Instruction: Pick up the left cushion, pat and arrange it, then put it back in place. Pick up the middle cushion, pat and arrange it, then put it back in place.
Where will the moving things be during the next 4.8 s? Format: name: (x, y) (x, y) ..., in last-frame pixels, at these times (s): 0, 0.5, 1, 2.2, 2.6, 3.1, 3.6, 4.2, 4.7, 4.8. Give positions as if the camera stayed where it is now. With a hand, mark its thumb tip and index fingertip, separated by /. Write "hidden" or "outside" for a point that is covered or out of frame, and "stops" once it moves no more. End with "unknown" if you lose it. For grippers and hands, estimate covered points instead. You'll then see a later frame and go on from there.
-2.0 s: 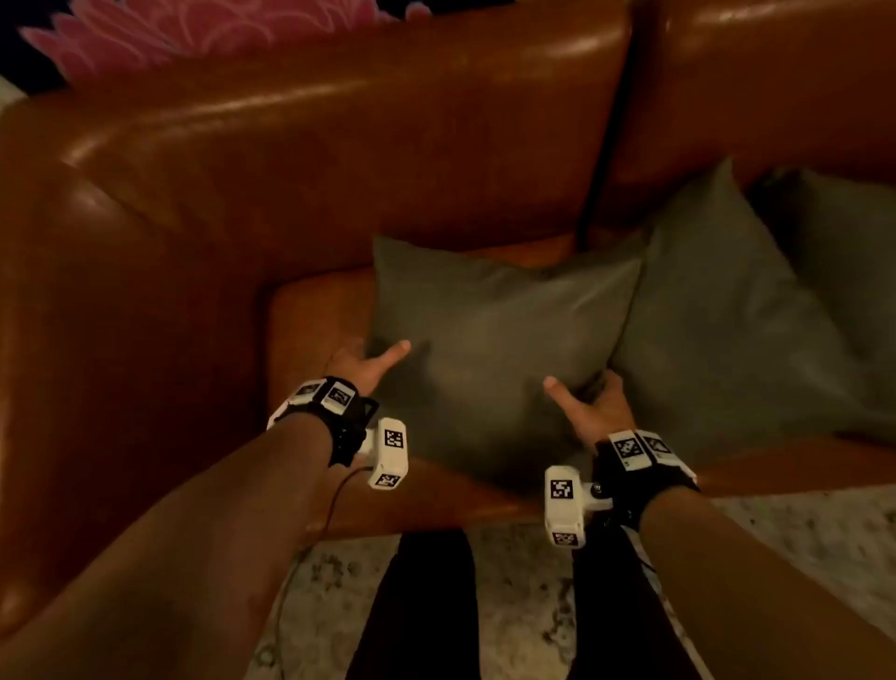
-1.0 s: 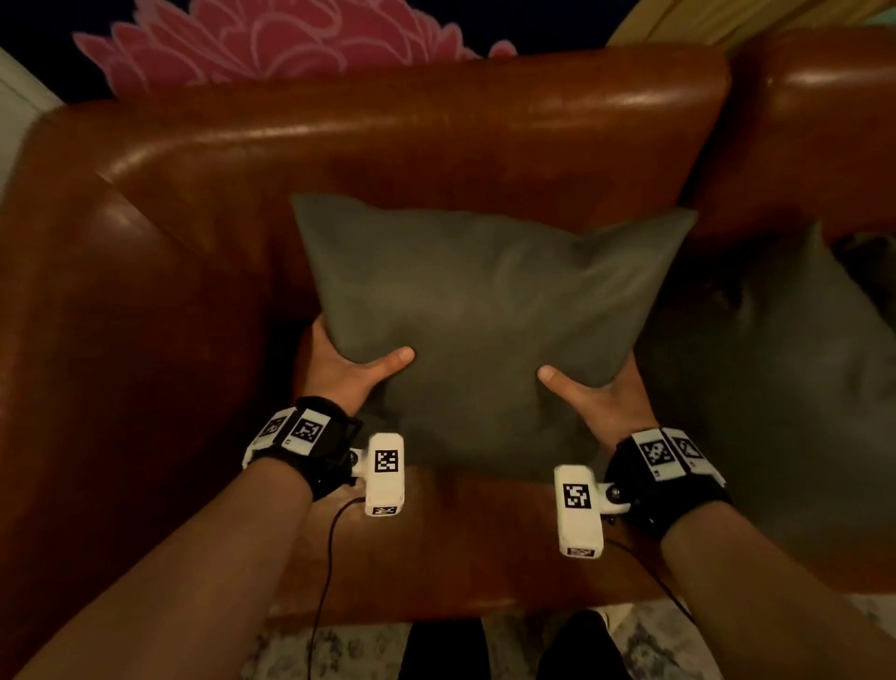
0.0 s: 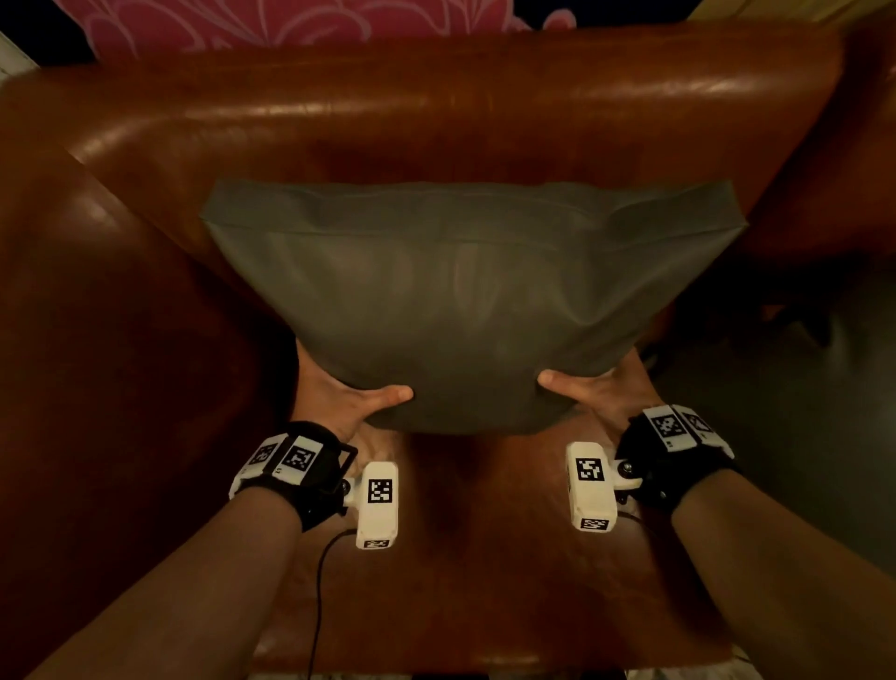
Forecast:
grey-green square cushion: (473, 294) (463, 281) (459, 298) (678, 314) stops
grey-green square cushion: (798, 400) (798, 400) (798, 400) (798, 400) (798, 400) (828, 444) outside (776, 294) (764, 295) (769, 298)
left hand: (405, 392)/(334, 322) (437, 364)/(308, 288) (446, 404)/(309, 330) (630, 488)/(559, 421) outside/(833, 362) outside/(814, 309) outside/(875, 272) (831, 419)/(705, 353) (816, 386)/(696, 329) (793, 403)/(712, 339)
right hand: (538, 380)/(574, 325) (491, 356)/(617, 287) (485, 409)/(617, 335) (747, 533)/(858, 482) outside outside outside outside outside outside

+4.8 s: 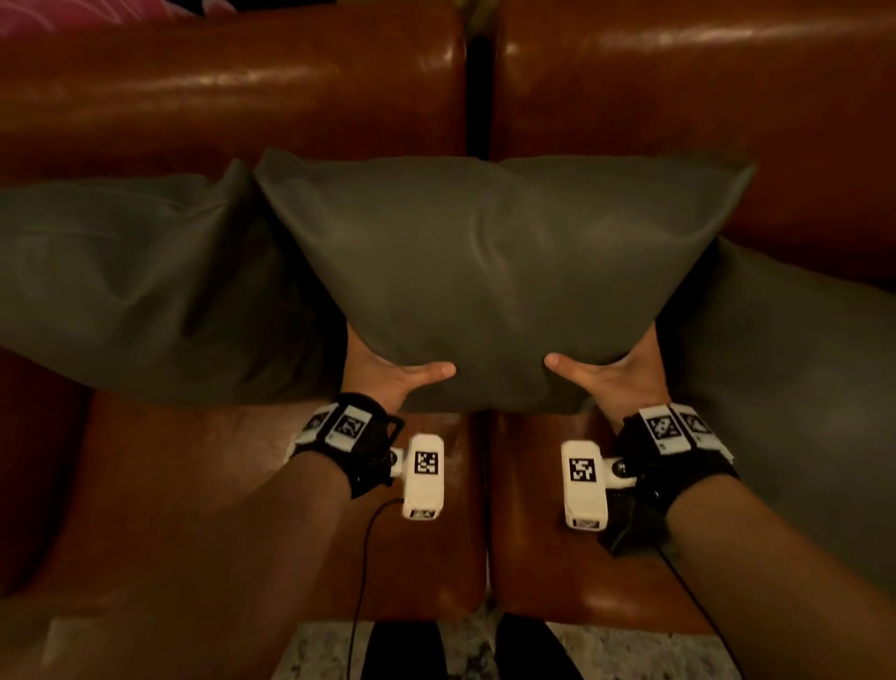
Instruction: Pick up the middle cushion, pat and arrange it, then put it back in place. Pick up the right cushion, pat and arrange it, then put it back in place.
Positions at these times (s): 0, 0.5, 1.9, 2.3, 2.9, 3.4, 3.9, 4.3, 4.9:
grey-green square cushion: (501, 273) (502, 264) (504, 262) (497, 254) (476, 274) stops
grey-green square cushion: (798, 393) (798, 393) (798, 393) (798, 393) (798, 393) (798, 393) (777, 420) (794, 402) (866, 254)
left hand: (446, 372)/(388, 313) (444, 343)/(353, 278) (472, 330)/(386, 275) (463, 323)/(364, 264) (506, 416)/(505, 420) (736, 479)/(689, 503) (857, 469)/(730, 481) (858, 461)/(747, 466) (842, 344)/(704, 277)
right hand: (548, 359)/(613, 296) (550, 323)/(632, 257) (529, 332)/(608, 278) (522, 319)/(635, 267) (676, 536)/(702, 527) outside (846, 401)/(807, 273) outside/(876, 260) outside

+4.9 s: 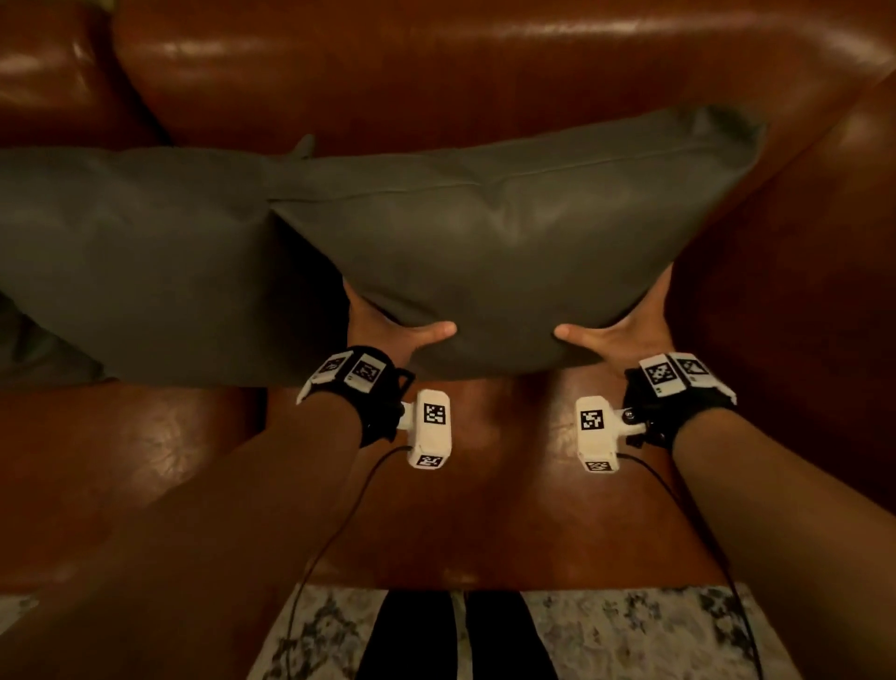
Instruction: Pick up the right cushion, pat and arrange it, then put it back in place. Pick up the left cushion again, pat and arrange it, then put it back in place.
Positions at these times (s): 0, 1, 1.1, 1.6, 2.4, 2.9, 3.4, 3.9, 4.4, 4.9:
grey-green square cushion: (154, 264) (154, 264) (154, 264) (154, 264) (154, 264) (154, 264) (154, 264) (154, 264) (154, 264) (190, 260)
grey-green square cushion: (511, 245) (520, 247) (517, 238) (519, 247) (571, 255) (562, 260) (564, 242) (571, 266) stops
left hand: (453, 328)/(361, 267) (492, 322)/(374, 265) (482, 310)/(369, 261) (466, 328)/(386, 266) (547, 341)/(436, 268) (535, 331)/(424, 259) (551, 298)/(447, 241) (464, 355)/(419, 314) (153, 387)/(132, 368) (117, 324)/(55, 263)
right hand: (551, 328)/(648, 243) (535, 333)/(652, 276) (539, 317)/(656, 263) (557, 320)/(624, 265) (590, 331)/(724, 282) (595, 330)/(722, 290) (589, 304)/(714, 264) (528, 394)/(610, 353) (257, 381)/(307, 336) (193, 320)/(301, 245)

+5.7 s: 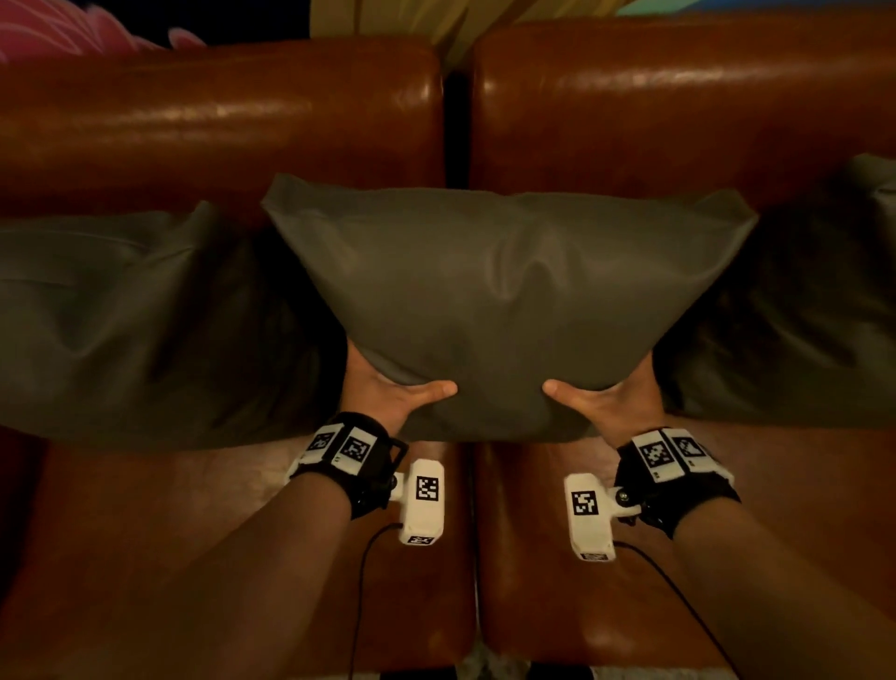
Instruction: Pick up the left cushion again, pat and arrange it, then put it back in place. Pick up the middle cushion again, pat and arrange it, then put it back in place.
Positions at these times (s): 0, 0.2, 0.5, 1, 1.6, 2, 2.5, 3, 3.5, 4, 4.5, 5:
grey-green square cushion: (147, 329) (147, 329) (147, 329) (147, 329) (147, 329) (147, 329) (147, 329) (187, 307) (133, 320) (125, 302) (112, 311) (92, 299)
grey-green square cushion: (504, 308) (493, 300) (488, 302) (484, 297) (489, 290) (494, 308) stops
left hand: (456, 389)/(380, 324) (438, 377)/(357, 306) (443, 380)/(351, 319) (466, 371)/(324, 297) (467, 356)/(335, 277) (354, 439)/(329, 407) (51, 446)/outside outside outside outside outside (5, 384)/outside
right hand: (547, 386)/(612, 321) (528, 363)/(604, 296) (529, 367)/(602, 299) (513, 363)/(652, 286) (515, 348)/(645, 269) (490, 451)/(550, 395) (131, 430)/(265, 326) (122, 413)/(196, 348) (34, 429)/(180, 341) (52, 385)/(182, 313) (32, 394)/(169, 322) (69, 379)/(192, 312)

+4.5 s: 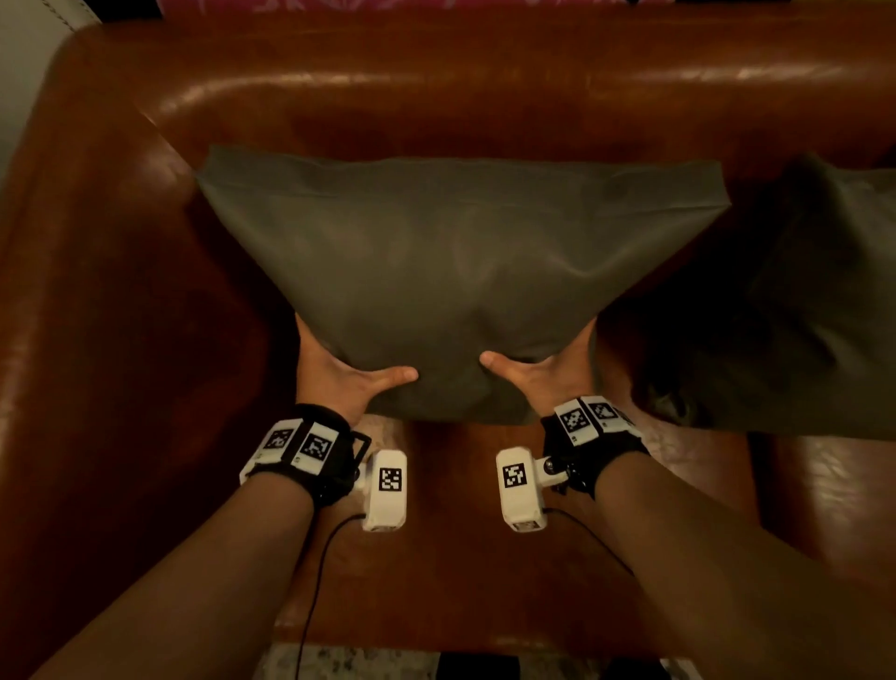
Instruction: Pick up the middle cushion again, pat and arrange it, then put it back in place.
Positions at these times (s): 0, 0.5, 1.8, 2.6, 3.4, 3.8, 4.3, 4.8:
grey-green square cushion: (455, 278) (458, 262) (541, 299) stops
grey-green square cushion: (798, 301) (798, 301) (800, 294) (776, 296) (778, 299) (773, 293) (786, 285) (772, 283)
left hand: (415, 374)/(331, 297) (433, 344)/(299, 274) outside/(791, 297) (883, 363)/(764, 274) outside/(767, 312) (888, 379)/(748, 298) outside/(770, 292) (874, 355)/(747, 289)
right hand: (475, 357)/(571, 293) (483, 344)/(608, 285) outside outside outside outside outside outside

